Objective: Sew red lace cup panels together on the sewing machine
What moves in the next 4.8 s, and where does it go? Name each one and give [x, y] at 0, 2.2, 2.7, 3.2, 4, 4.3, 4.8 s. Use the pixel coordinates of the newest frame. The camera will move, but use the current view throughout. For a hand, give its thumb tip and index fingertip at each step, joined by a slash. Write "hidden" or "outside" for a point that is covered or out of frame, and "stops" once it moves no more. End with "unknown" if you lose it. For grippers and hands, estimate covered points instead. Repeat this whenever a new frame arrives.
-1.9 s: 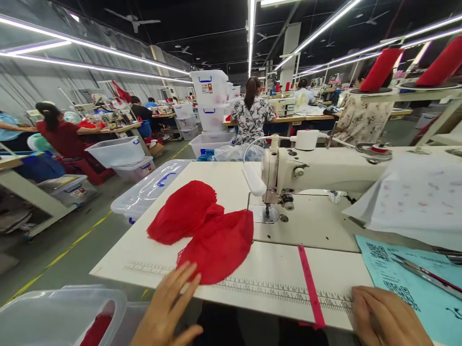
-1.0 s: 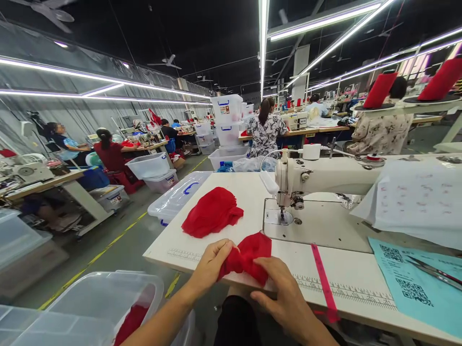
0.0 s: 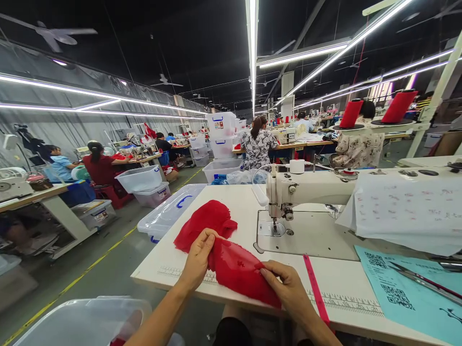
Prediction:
red lace cup panel: [242, 271] [306, 254] [303, 261] [300, 271] [386, 274] [401, 270] [403, 267]
red and silver thread snips: [429, 284] [417, 264] [376, 246] [315, 214] [324, 215] stops
left hand: [216, 235]/[215, 240] [300, 239]/[298, 234] unknown
right hand: [260, 268]/[253, 275] [431, 271]/[424, 267] [388, 249]/[383, 256] [314, 221]/[311, 218] [459, 242]/[460, 260] outside outside

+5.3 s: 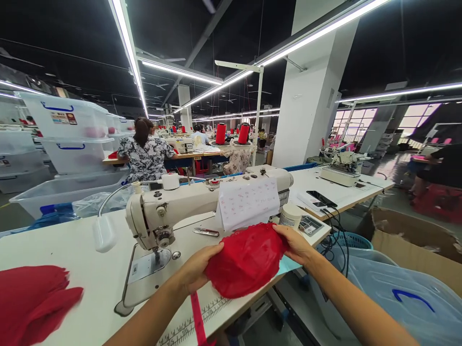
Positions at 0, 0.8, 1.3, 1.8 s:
red lace cup panel: [245, 259] [252, 274] [263, 292] [215, 251]
left hand: [228, 245]/[233, 249] [235, 273]/[239, 285] [247, 300]/[249, 274] [190, 242]/[205, 224]
right hand: [271, 226]/[271, 234] [266, 225]/[263, 234] [247, 265]/[253, 279] [274, 247]/[266, 264]

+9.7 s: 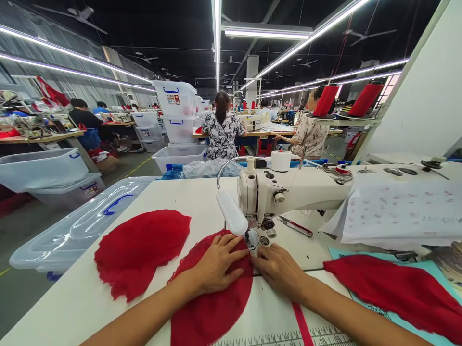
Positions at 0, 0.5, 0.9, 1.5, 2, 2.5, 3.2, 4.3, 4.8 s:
red lace cup panel: [212, 290] [212, 275] [212, 272] [210, 269] [210, 266] [210, 260] [210, 259] [216, 248] [218, 252]
left hand: [239, 273]/[249, 255] [237, 264]/[249, 249] [235, 262]/[250, 248] [236, 260]/[250, 251] [228, 254]/[239, 251] [216, 288]/[238, 284] [223, 294]/[240, 283] [248, 264]/[244, 245] [216, 288]/[240, 277]
right hand: [260, 261]/[254, 267] [258, 256]/[254, 261] [258, 255]/[254, 262] [255, 254]/[254, 263] [254, 255]/[249, 258] [257, 255]/[248, 254] [255, 252]/[247, 254] [259, 247]/[251, 248] [254, 254]/[246, 255]

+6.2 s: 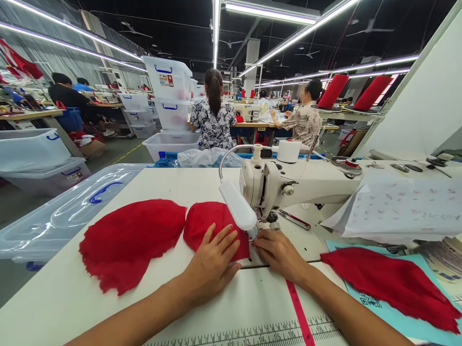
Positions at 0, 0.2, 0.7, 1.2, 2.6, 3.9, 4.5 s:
red lace cup panel: [216, 233] [216, 232] [214, 227] [212, 221] [216, 283] [211, 248] [197, 275]
left hand: [238, 263]/[241, 245] [236, 273]/[245, 256] [236, 269]/[244, 251] [238, 248]/[244, 231] [266, 308]/[253, 250] [234, 259]/[244, 233] [218, 275]/[221, 243]
right hand: [259, 245]/[252, 248] [255, 253]/[251, 259] [253, 248]/[252, 254] [254, 241]/[247, 237] [264, 254]/[255, 257] [257, 240]/[247, 238] [258, 243]/[251, 245]

